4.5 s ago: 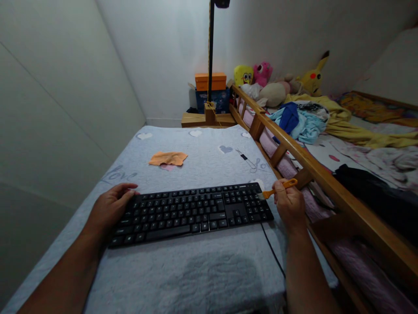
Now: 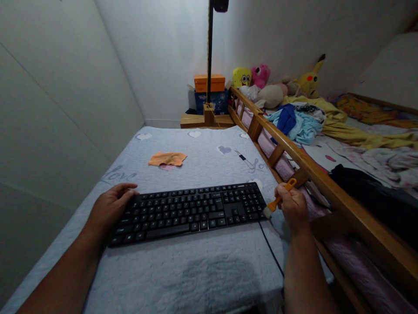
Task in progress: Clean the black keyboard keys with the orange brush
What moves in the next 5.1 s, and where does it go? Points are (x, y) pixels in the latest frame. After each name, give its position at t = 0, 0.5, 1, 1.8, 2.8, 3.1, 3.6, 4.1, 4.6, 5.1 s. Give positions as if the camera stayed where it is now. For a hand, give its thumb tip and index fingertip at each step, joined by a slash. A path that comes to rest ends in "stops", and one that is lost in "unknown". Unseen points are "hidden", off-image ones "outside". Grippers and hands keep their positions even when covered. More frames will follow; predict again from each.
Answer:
orange cleaning brush: (280, 199) (280, 197) (281, 194) (281, 189) (280, 191) (282, 195) (287, 204) (275, 186) (274, 189) (274, 193)
right hand: (278, 185)/(277, 198) (279, 185)/(277, 197) (283, 183)/(278, 192) (283, 182)/(277, 189) (281, 182)/(276, 192) (283, 185)/(279, 195) (286, 191)/(285, 205) (276, 179)/(270, 185) (275, 182)/(270, 190) (274, 186)/(271, 198)

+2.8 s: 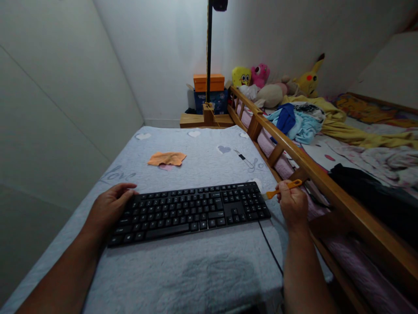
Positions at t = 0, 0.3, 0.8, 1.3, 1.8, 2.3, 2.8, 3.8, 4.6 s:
orange cleaning brush: (280, 190) (281, 194) (287, 203) (275, 185) (274, 188) (273, 193) (278, 202) (267, 191) (267, 188)
right hand: (281, 181)/(276, 191) (282, 184)/(279, 194) (286, 191)/(285, 204) (276, 178)/(270, 184) (275, 182)/(270, 190) (273, 185)/(270, 197) (277, 193)/(277, 208) (267, 183)/(264, 194) (267, 184)/(263, 192)

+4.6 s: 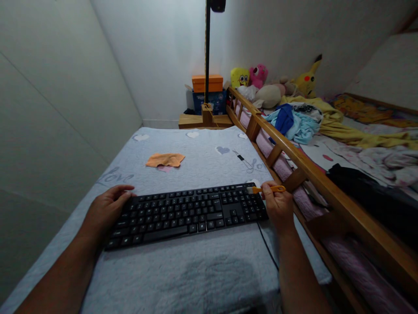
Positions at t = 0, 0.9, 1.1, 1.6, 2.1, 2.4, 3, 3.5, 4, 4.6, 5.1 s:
orange cleaning brush: (265, 189) (267, 190) (266, 192) (270, 200) (275, 202) (268, 192) (270, 200) (268, 194) (259, 193) (260, 194) (265, 195)
right hand: (266, 185)/(261, 193) (269, 186)/(264, 194) (266, 186)/(262, 196) (269, 191)/(269, 205) (276, 191)/(271, 203) (269, 188)/(263, 194) (269, 191)/(269, 206) (270, 189)/(264, 196) (259, 189)/(255, 196) (260, 189)/(256, 197) (266, 189)/(260, 197)

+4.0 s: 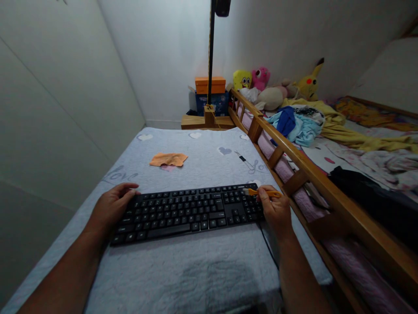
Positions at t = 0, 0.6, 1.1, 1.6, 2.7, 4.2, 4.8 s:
orange cleaning brush: (261, 193) (261, 194) (267, 195) (264, 199) (269, 196) (270, 207) (278, 206)
right hand: (261, 189)/(257, 196) (262, 189)/(257, 197) (268, 189)/(262, 196) (264, 191)/(262, 202) (271, 189)/(265, 198) (268, 203)/(267, 209) (275, 200)/(276, 208)

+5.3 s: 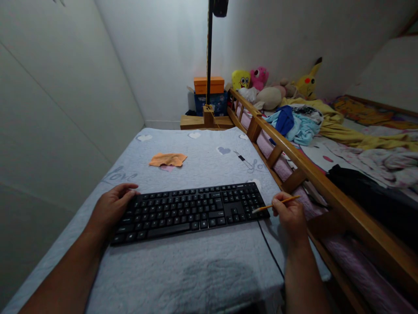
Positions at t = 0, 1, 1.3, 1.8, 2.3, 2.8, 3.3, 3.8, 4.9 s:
orange cleaning brush: (275, 204) (277, 205) (278, 202) (277, 203) (283, 194) (271, 186) (277, 191) (274, 192) (275, 201)
right hand: (271, 199)/(274, 207) (277, 197)/(275, 204) (276, 195)/(273, 201) (278, 195)/(273, 204) (282, 187)/(277, 194) (270, 181)/(266, 186) (276, 184)/(272, 192) (272, 185)/(269, 195) (272, 192)/(273, 204)

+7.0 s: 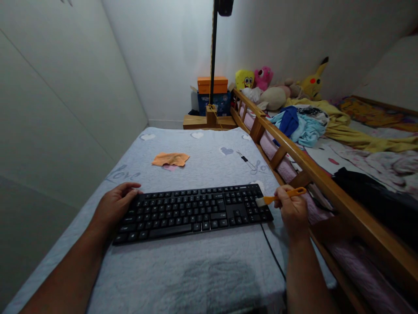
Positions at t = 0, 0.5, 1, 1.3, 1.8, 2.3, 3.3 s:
orange cleaning brush: hidden (272, 191) (268, 182) (259, 179) (265, 179) (264, 180) (276, 180)

